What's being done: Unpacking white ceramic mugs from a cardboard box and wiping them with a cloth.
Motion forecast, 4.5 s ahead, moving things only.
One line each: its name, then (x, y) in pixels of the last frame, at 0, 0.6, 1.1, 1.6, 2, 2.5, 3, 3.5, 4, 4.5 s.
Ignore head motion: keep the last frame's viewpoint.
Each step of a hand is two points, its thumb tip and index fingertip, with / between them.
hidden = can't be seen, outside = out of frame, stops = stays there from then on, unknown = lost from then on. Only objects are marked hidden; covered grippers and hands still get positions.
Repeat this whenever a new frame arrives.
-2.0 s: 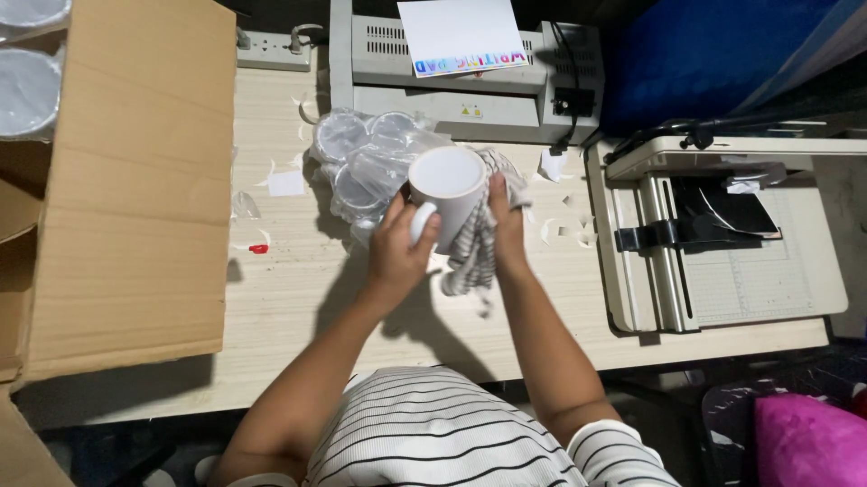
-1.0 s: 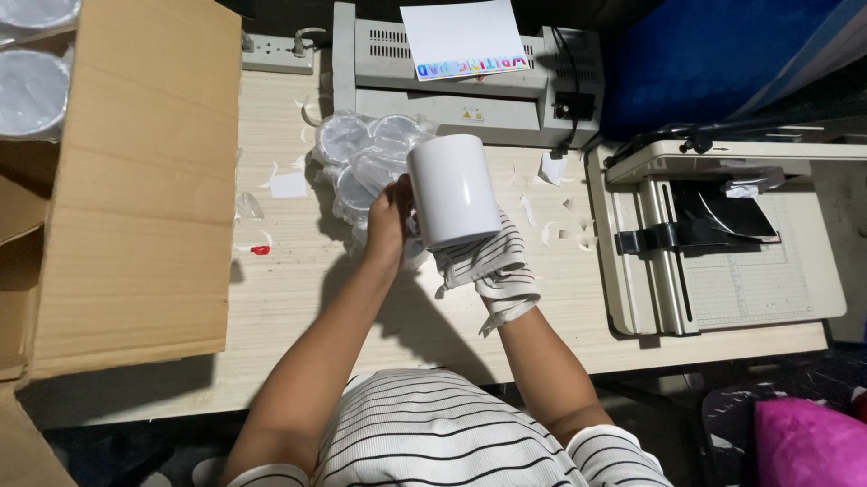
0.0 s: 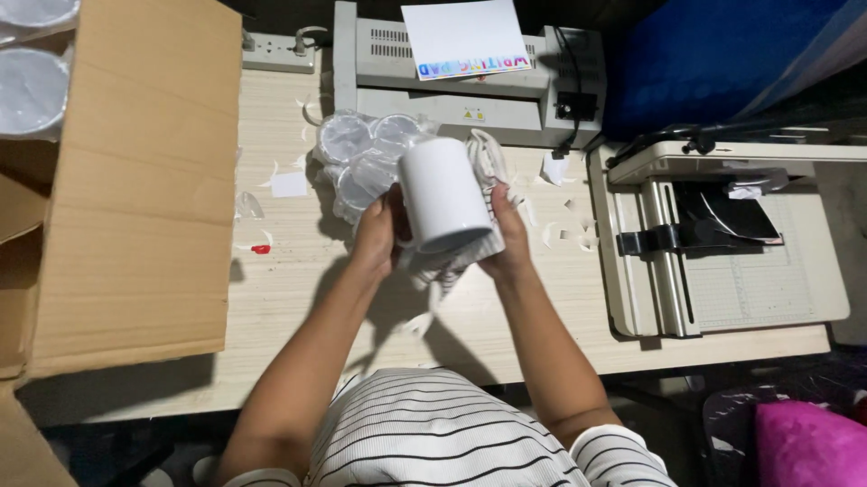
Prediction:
white ceramic mug: (443, 195) (444, 208) (466, 206) (450, 202) (432, 194) (452, 217) (443, 194) (401, 192) (425, 196) (421, 192)
striped cloth: (481, 223) (468, 191) (484, 256) (472, 253) (480, 213) (495, 245) (491, 194) (443, 198) (486, 174) (498, 212)
left hand: (399, 188)/(418, 192) (442, 220)/(434, 216) (450, 220)/(432, 233) (416, 180)/(398, 160) (464, 237)/(414, 179) (456, 251)/(431, 182) (456, 236)/(416, 169) (360, 183)/(416, 182) (369, 185)/(429, 184) (375, 182)/(416, 179)
right hand: (504, 185)/(465, 172) (433, 215)/(439, 184) (507, 179)/(475, 172) (473, 183)/(452, 182) (493, 172)/(476, 175) (499, 171)/(468, 178) (494, 182)/(477, 204) (440, 219)/(449, 190) (498, 184)/(465, 175) (515, 223)/(486, 211)

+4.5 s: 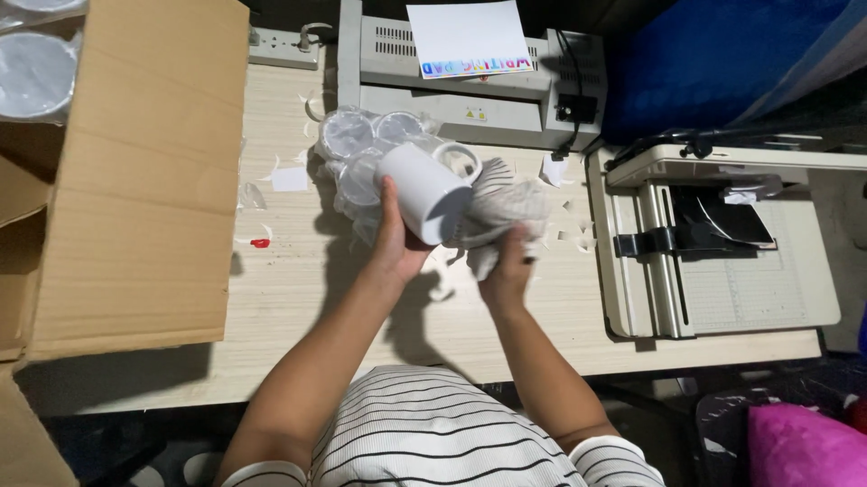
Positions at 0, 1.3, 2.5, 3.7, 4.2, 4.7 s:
white ceramic mug: (425, 192) (454, 212) (451, 209) (434, 285) (424, 271) (428, 245)
striped cloth: (501, 214) (456, 280) (470, 257) stops
clear plastic bag: (373, 168) (373, 168) (373, 168) (420, 172) (428, 206) (427, 196)
left hand: (380, 181)/(421, 179) (444, 227)/(439, 181) (448, 202)/(441, 196) (385, 176)/(394, 170) (415, 203)/(422, 189) (386, 206)/(401, 181)
right hand: (518, 224)/(490, 212) (525, 220)/(456, 203) (465, 256)/(459, 210) (442, 268)/(437, 257) (445, 247)/(438, 242) (462, 224)/(449, 218)

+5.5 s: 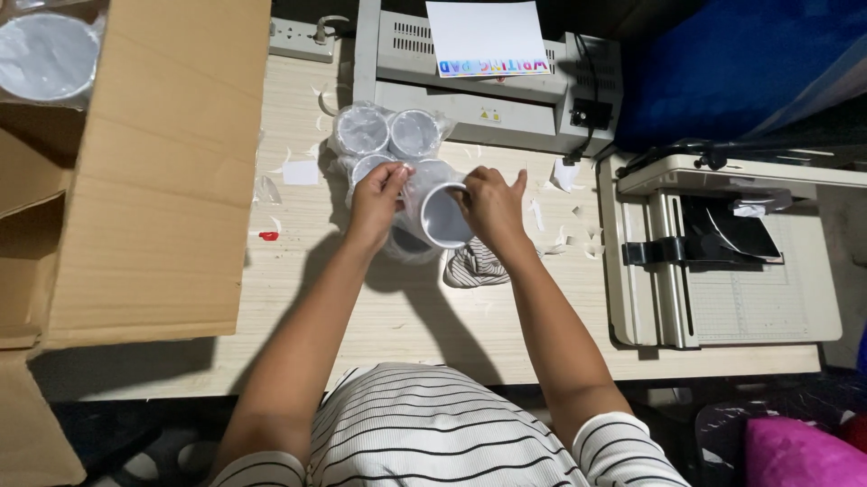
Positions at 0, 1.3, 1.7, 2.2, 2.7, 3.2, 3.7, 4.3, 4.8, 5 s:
white ceramic mug: (442, 210) (435, 187) (442, 186) (441, 184) (441, 189) (431, 181) stops
clear plastic bag: (425, 185) (462, 168) (473, 175) (471, 167) (455, 188) (438, 188) (422, 190) (422, 185) (433, 182) (435, 187)
left hand: (402, 170)/(411, 170) (436, 191)/(406, 146) (462, 207)/(435, 153) (458, 205)/(434, 152) (438, 208)/(437, 149) (431, 203)/(419, 136) (399, 161)/(395, 168) (412, 148)/(423, 143) (430, 231)/(426, 196) (434, 224)/(428, 201)
right hand: (453, 194)/(461, 198) (479, 170)/(505, 148) (497, 191)/(497, 195) (501, 153)/(500, 148) (464, 172)/(458, 166) (427, 225)/(441, 188) (423, 228)/(434, 196) (418, 221)/(439, 216) (434, 203)/(439, 181) (438, 193)/(450, 154)

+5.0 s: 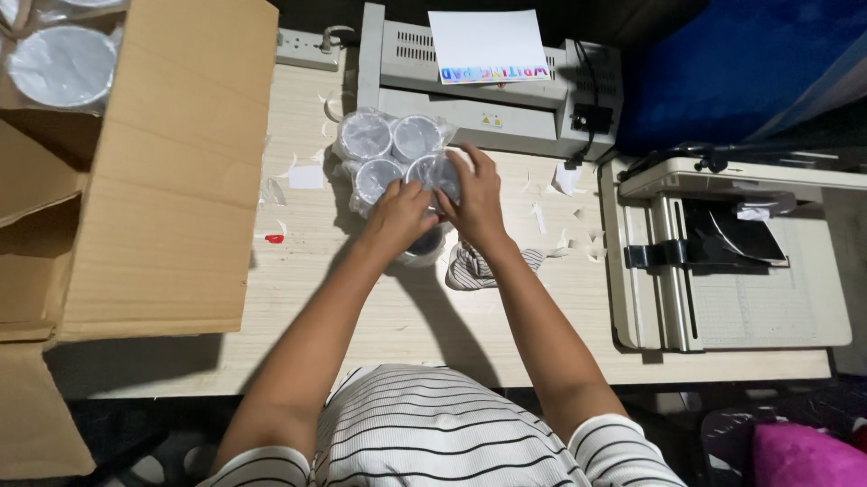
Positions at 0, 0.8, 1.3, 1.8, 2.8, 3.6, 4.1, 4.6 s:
white ceramic mug: (433, 181) (427, 188) (426, 185) (427, 180) (316, 24) outside outside outside
clear plastic bag: (433, 185) (427, 192) (421, 198) (392, 159) (286, 14) outside outside outside
left hand: (434, 222)/(428, 200) (445, 222)/(427, 209) (533, 252)/(513, 200) (464, 182)/(436, 150) (356, 93)/outside outside outside outside
right hand: (437, 192)/(449, 153) (435, 176)/(438, 171) (431, 169)/(434, 167) (437, 178)/(440, 165) (348, 38)/(341, 11) outside outside outside

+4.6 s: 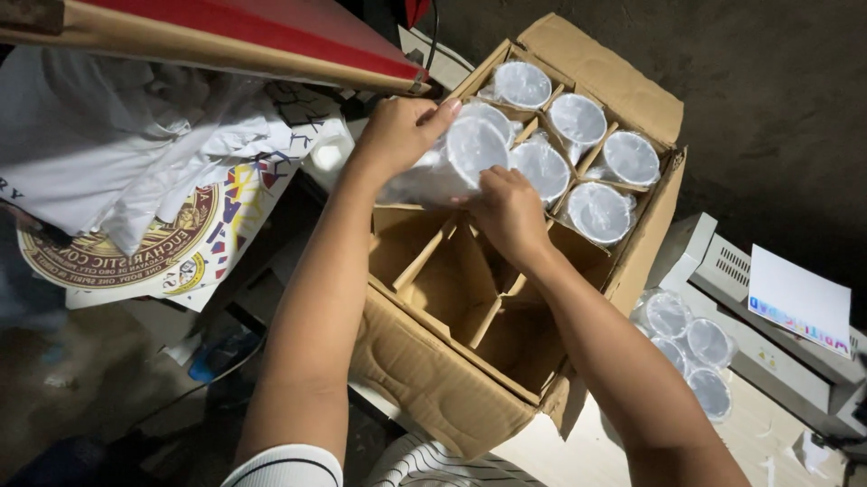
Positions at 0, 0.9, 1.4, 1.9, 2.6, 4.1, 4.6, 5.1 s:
white ceramic mug: (458, 162) (453, 177) (446, 179) (455, 183) hidden hidden hidden hidden
clear plastic bag: (435, 174) (452, 180) (444, 181) (454, 185) hidden hidden hidden hidden
white mug in plastic wrap: (665, 314) (665, 314) (665, 314) (665, 314) (665, 314) (660, 338) (677, 357) (686, 369)
white mug in plastic wrap: (709, 342) (709, 342) (709, 342) (709, 342) (709, 342) (736, 380) (758, 406) (777, 429)
white mug in plastic wrap: (667, 354) (667, 354) (667, 354) (667, 354) (667, 354) (667, 354) (678, 411) (683, 422)
white mug in plastic wrap: (706, 410) (706, 410) (706, 410) (706, 410) (706, 410) (706, 410) (706, 436) (706, 450)
left hand: (457, 107)/(436, 141) (436, 149)/(440, 150) (434, 145)/(438, 143) (452, 183)/(448, 184) outside/(656, 452) (634, 360)/(643, 349) (644, 375)/(654, 368) (648, 388)/(659, 381)
right hand: (457, 200)/(487, 198) (449, 209)/(464, 206) (461, 205)/(463, 188) (434, 228)/(441, 201) (653, 366)/(664, 351) (684, 399)/(685, 380) (689, 416)/(691, 401) (692, 437)/(696, 420)

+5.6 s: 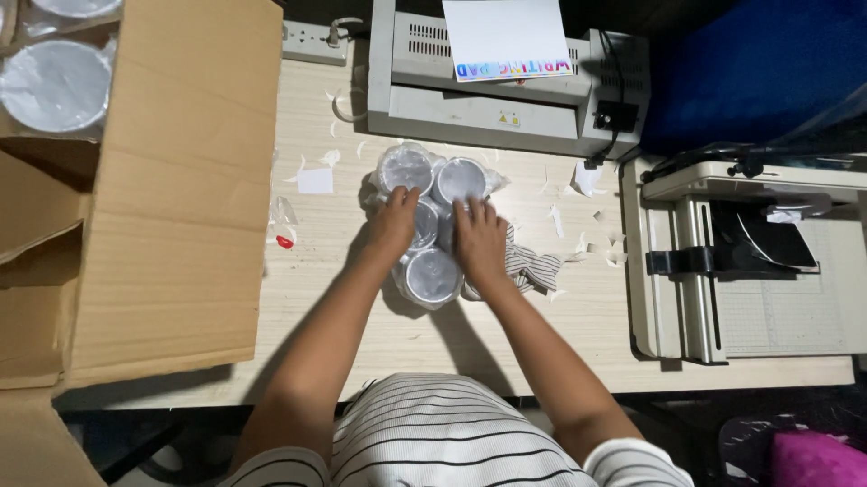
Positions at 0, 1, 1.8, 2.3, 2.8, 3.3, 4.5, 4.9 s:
white mug in plastic wrap: (432, 276) (445, 280) (448, 169) (445, 172) (453, 169) (448, 176) stops
white mug in plastic wrap: (461, 181) (479, 168) stops
left hand: (406, 213)/(418, 190) (434, 298)/(419, 250) (428, 169)/(413, 145) (407, 188)/(405, 181) (425, 175)/(403, 160) (386, 176)/(382, 167) (448, 210)/(429, 143) (418, 217)/(398, 149)
right hand: (457, 233)/(459, 204) (464, 279)/(465, 291) (469, 160)/(472, 184) (478, 192)/(474, 190) (499, 155)/(496, 149) (476, 152)/(474, 158) (449, 216)/(465, 146) (438, 228)/(459, 162)

